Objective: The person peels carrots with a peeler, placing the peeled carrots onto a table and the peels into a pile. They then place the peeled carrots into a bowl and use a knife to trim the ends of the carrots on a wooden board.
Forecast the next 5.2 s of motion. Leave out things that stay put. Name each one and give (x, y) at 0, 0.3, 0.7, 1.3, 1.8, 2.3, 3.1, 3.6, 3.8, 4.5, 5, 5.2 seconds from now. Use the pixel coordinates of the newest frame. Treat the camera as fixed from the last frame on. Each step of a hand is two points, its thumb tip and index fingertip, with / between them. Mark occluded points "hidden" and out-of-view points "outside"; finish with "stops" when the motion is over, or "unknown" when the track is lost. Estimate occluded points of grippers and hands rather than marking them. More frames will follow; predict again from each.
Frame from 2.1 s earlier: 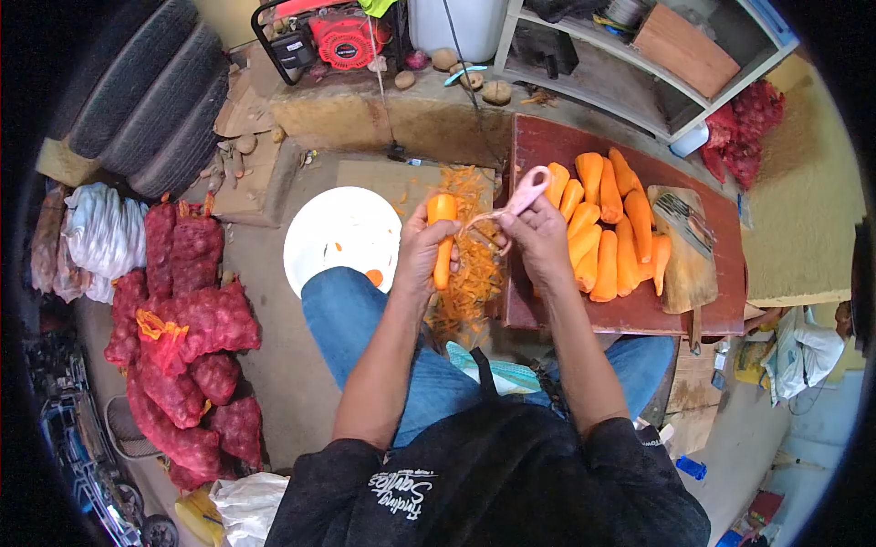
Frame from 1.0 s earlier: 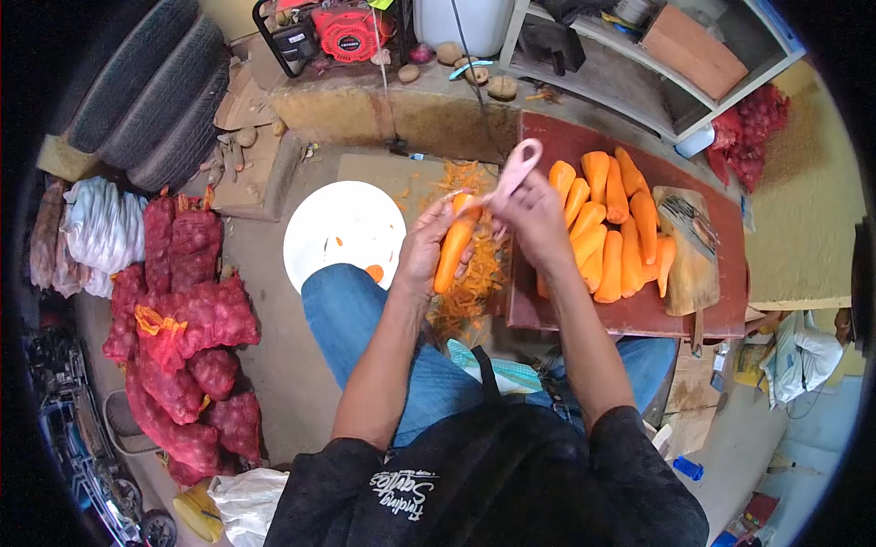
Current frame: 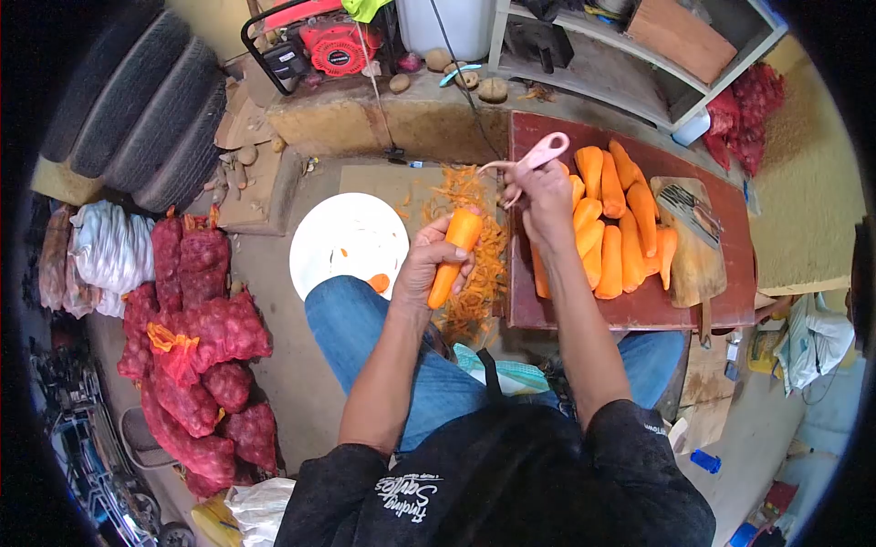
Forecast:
pink Y-shaped peeler: (527, 163) (519, 193) (532, 160) (518, 168) (497, 221) (510, 175) (528, 173) (496, 237) (524, 177) (488, 239) (571, 197) (576, 219)
left hand: (462, 246)/(474, 217) (455, 242)/(462, 201) (458, 252)/(462, 205) (450, 247)/(466, 209) (432, 207)/(461, 204) (439, 213)/(467, 212) (426, 207)/(467, 215) (442, 213)/(469, 216) (440, 211)/(473, 214) (436, 206)/(472, 214) (432, 207)/(469, 213) (428, 209)/(462, 207)
right hand: (513, 169)/(519, 165) (505, 202)/(509, 191) (521, 165)/(528, 161) (507, 181)/(513, 173) (485, 233)/(490, 218) (497, 182)/(504, 174) (515, 181)/(523, 175) (486, 247)/(490, 231) (506, 193)/(514, 183) (479, 252)/(480, 224) (575, 206)/(566, 183) (592, 224)/(574, 209)

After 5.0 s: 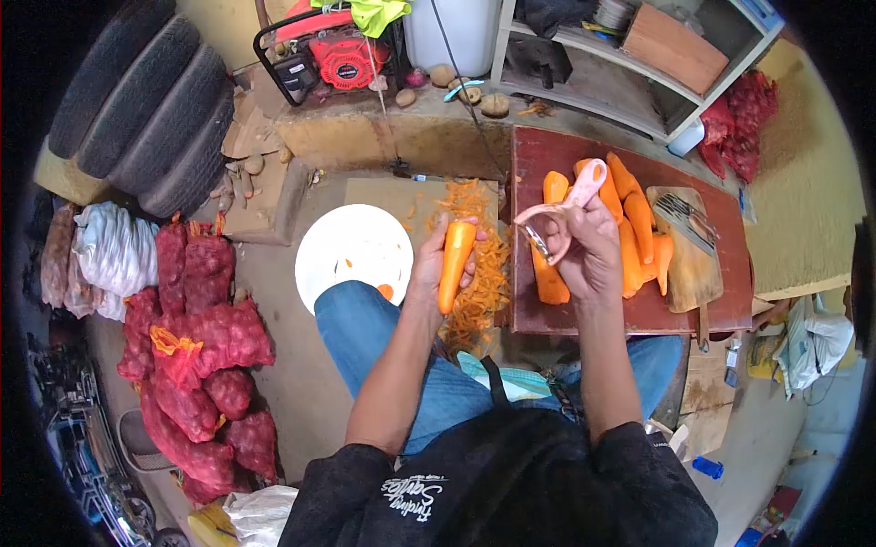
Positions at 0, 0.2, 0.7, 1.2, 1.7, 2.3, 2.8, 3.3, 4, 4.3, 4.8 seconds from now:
pink Y-shaped peeler: (571, 202) (576, 223) (487, 222) (511, 213) (523, 297) (525, 274) (537, 189) (557, 228) (547, 252) (488, 282) (522, 204)
long tapered carrot: (454, 264) (450, 263) (451, 265) (450, 256) (421, 240) (453, 247) (493, 236) (484, 231) (498, 237) (477, 237) (496, 237)
left hand: (441, 215)/(475, 221) (437, 216)/(469, 216) (440, 216)/(478, 225) (431, 213)/(458, 223) (399, 207)/(434, 204) (428, 209)/(438, 210) (479, 244)/(479, 233) (480, 256)/(468, 200) (473, 258)/(492, 205) (490, 260)/(502, 214) (476, 259)/(486, 206)
right hand: (575, 211)/(567, 191) (591, 227)/(574, 215) (482, 231)/(482, 221) (504, 221)/(509, 215) (516, 308)/(515, 296) (531, 281)/(520, 267) (537, 196)/(524, 185) (563, 232)/(549, 217) (537, 278)/(535, 256) (509, 288)/(507, 274) (519, 240)/(511, 216)

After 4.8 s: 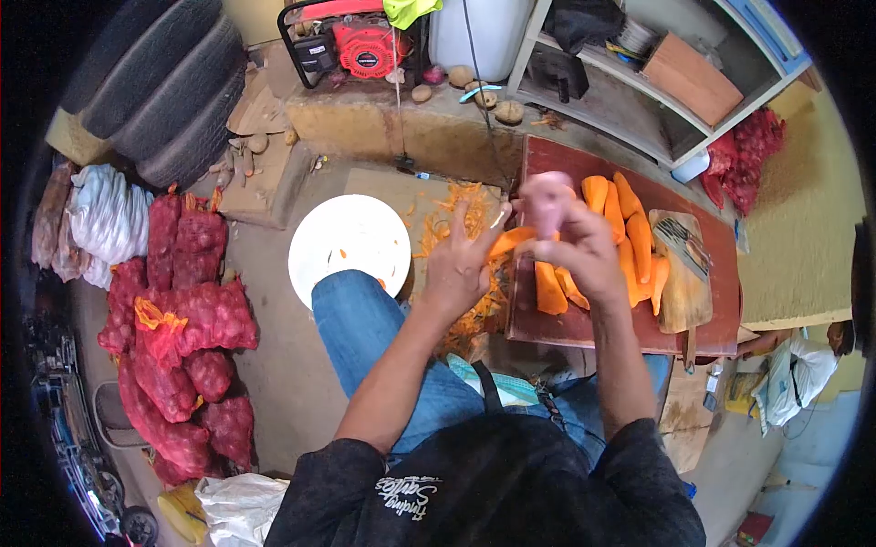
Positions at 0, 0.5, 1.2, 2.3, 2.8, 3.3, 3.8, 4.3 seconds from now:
pink Y-shaped peeler: (543, 212) (543, 228) (528, 225) (546, 162) (535, 179) (536, 165) (538, 161) (533, 188)
long tapered carrot: (506, 242) (505, 245) (490, 231) (466, 240) (464, 240) (472, 247) (455, 237) (445, 231)
left hand: (483, 261)/(501, 210) (500, 270)/(496, 207) (496, 267)/(489, 228) (469, 256)/(477, 240) (465, 238)/(479, 221) (473, 240)/(484, 224) (450, 229)/(465, 211) (441, 218)/(455, 205)
right hand: (537, 247)/(531, 223) (538, 233)/(549, 214) (532, 224)/(536, 202) (545, 160)/(548, 152) (537, 182)/(535, 173) (536, 163)/(539, 158) (536, 160)/(537, 152) (531, 189)/(536, 179)

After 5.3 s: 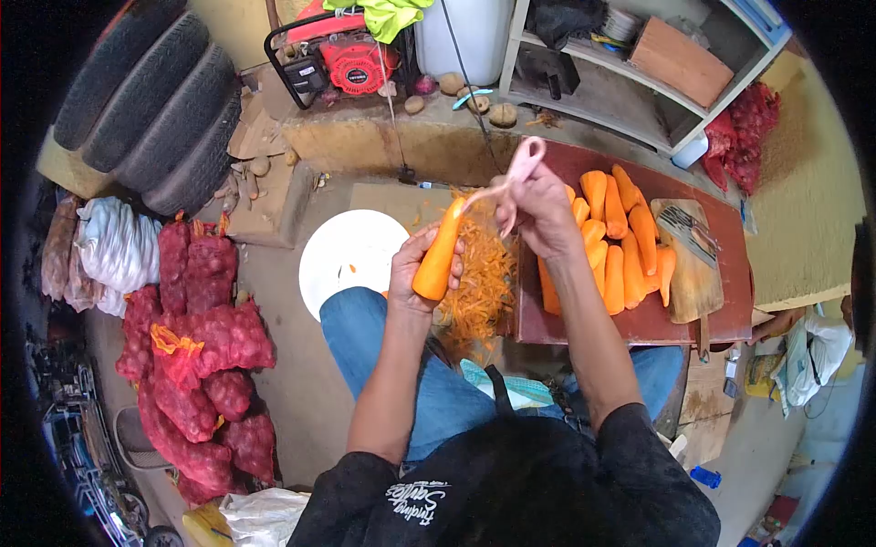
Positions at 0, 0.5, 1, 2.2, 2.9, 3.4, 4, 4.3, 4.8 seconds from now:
pink Y-shaped peeler: (512, 179) (540, 171) (636, 295) (545, 310) (534, 307) (526, 254) (509, 173) (467, 228) (485, 217)
long tapered carrot: (439, 252) (446, 257) (616, 228) stops
thick blunt carrot: hidden hidden (403, 297) (382, 298) (348, 263) (397, 230) (444, 245) (435, 235) (438, 239)
left hand: (426, 230)/(450, 223) (439, 234)/(459, 228) (578, 256)/(561, 215) (374, 292)/(353, 305) (344, 259)/(353, 255) (380, 216)/(398, 207) (429, 227)/(451, 226) (428, 219)/(447, 214) (431, 220)/(452, 217)
right hand: (515, 178)/(511, 177) (536, 169)/(537, 163) (636, 296)/(640, 283) (542, 318)/(546, 296) (534, 316)/(530, 289) (519, 271)/(519, 240) (500, 187)/(506, 175) (462, 245)/(463, 226) (482, 232)/(482, 213)

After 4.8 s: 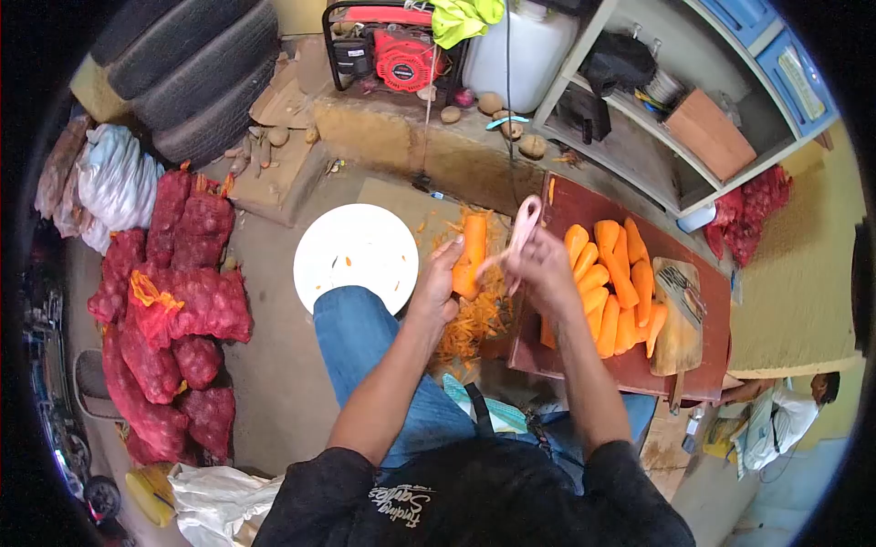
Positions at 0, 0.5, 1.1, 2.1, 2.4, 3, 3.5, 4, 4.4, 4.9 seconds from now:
pink Y-shaped peeler: (515, 245) (532, 233) (533, 245) (528, 248) (529, 247) (525, 246) (536, 242) (506, 269) (529, 250) (517, 259)
thick blunt carrot: (469, 256) (480, 263) (478, 259) (478, 263) stops
left hand: (459, 235)/(478, 236) (467, 242)/(486, 245) (459, 234)/(480, 238) (465, 241)/(480, 245) (464, 243)/(479, 247) (466, 244)/(475, 248) (467, 241)/(484, 249) stops
right hand: (509, 259)/(512, 240) (525, 244)/(529, 231) (526, 256)/(531, 245) (522, 257)/(528, 248) (518, 257)/(523, 243) (515, 259)/(520, 249) (527, 248)/(533, 235) (500, 283)/(504, 269) (523, 257)/(528, 249) (508, 269)/(515, 257)

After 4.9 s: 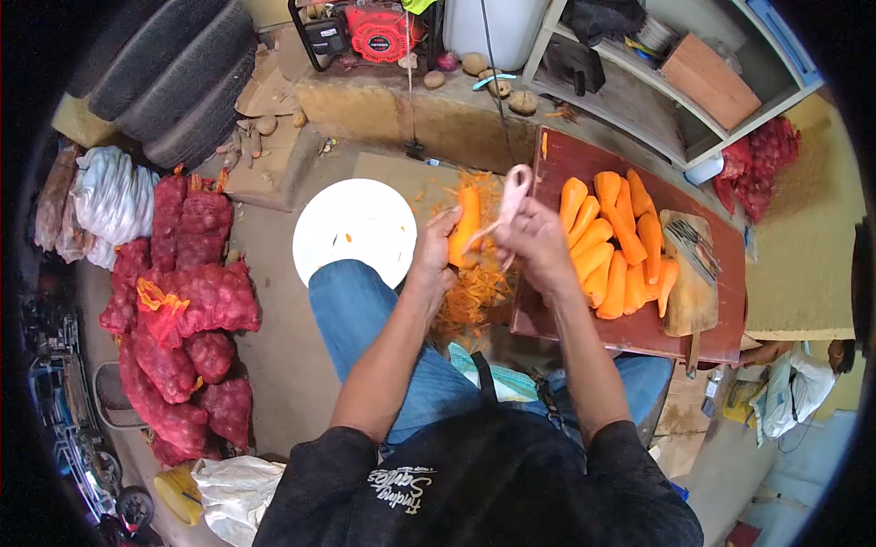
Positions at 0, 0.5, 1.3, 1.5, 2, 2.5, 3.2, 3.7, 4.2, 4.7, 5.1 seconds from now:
pink Y-shaped peeler: (504, 216) (497, 210) (511, 216) (499, 216) (499, 228) (529, 188) (496, 216) (522, 212) (550, 174) (546, 178) (545, 180)
thick blunt carrot: (464, 227) (462, 224) (454, 218) (463, 230) (465, 230) (464, 229) (470, 231) (488, 229) (486, 234) (482, 232) (474, 234)
left hand: (456, 207)/(473, 212) (453, 204)/(471, 207) (440, 197)/(459, 202) (451, 202)/(471, 209) (457, 201)/(475, 208) (447, 197)/(474, 216) (466, 200)/(486, 211) (497, 269)/(497, 210) (491, 273)/(490, 221) (490, 269)/(491, 224) (483, 249)/(485, 221)
right hand: (495, 228)/(502, 214) (493, 217)/(496, 207) (504, 229)/(508, 209) (493, 228)/(495, 213) (492, 243)/(493, 227) (519, 196)/(522, 192) (500, 223)/(492, 204) (519, 219)/(524, 205) (541, 178)/(545, 171) (538, 183)/(540, 177) (538, 187)/(542, 183)

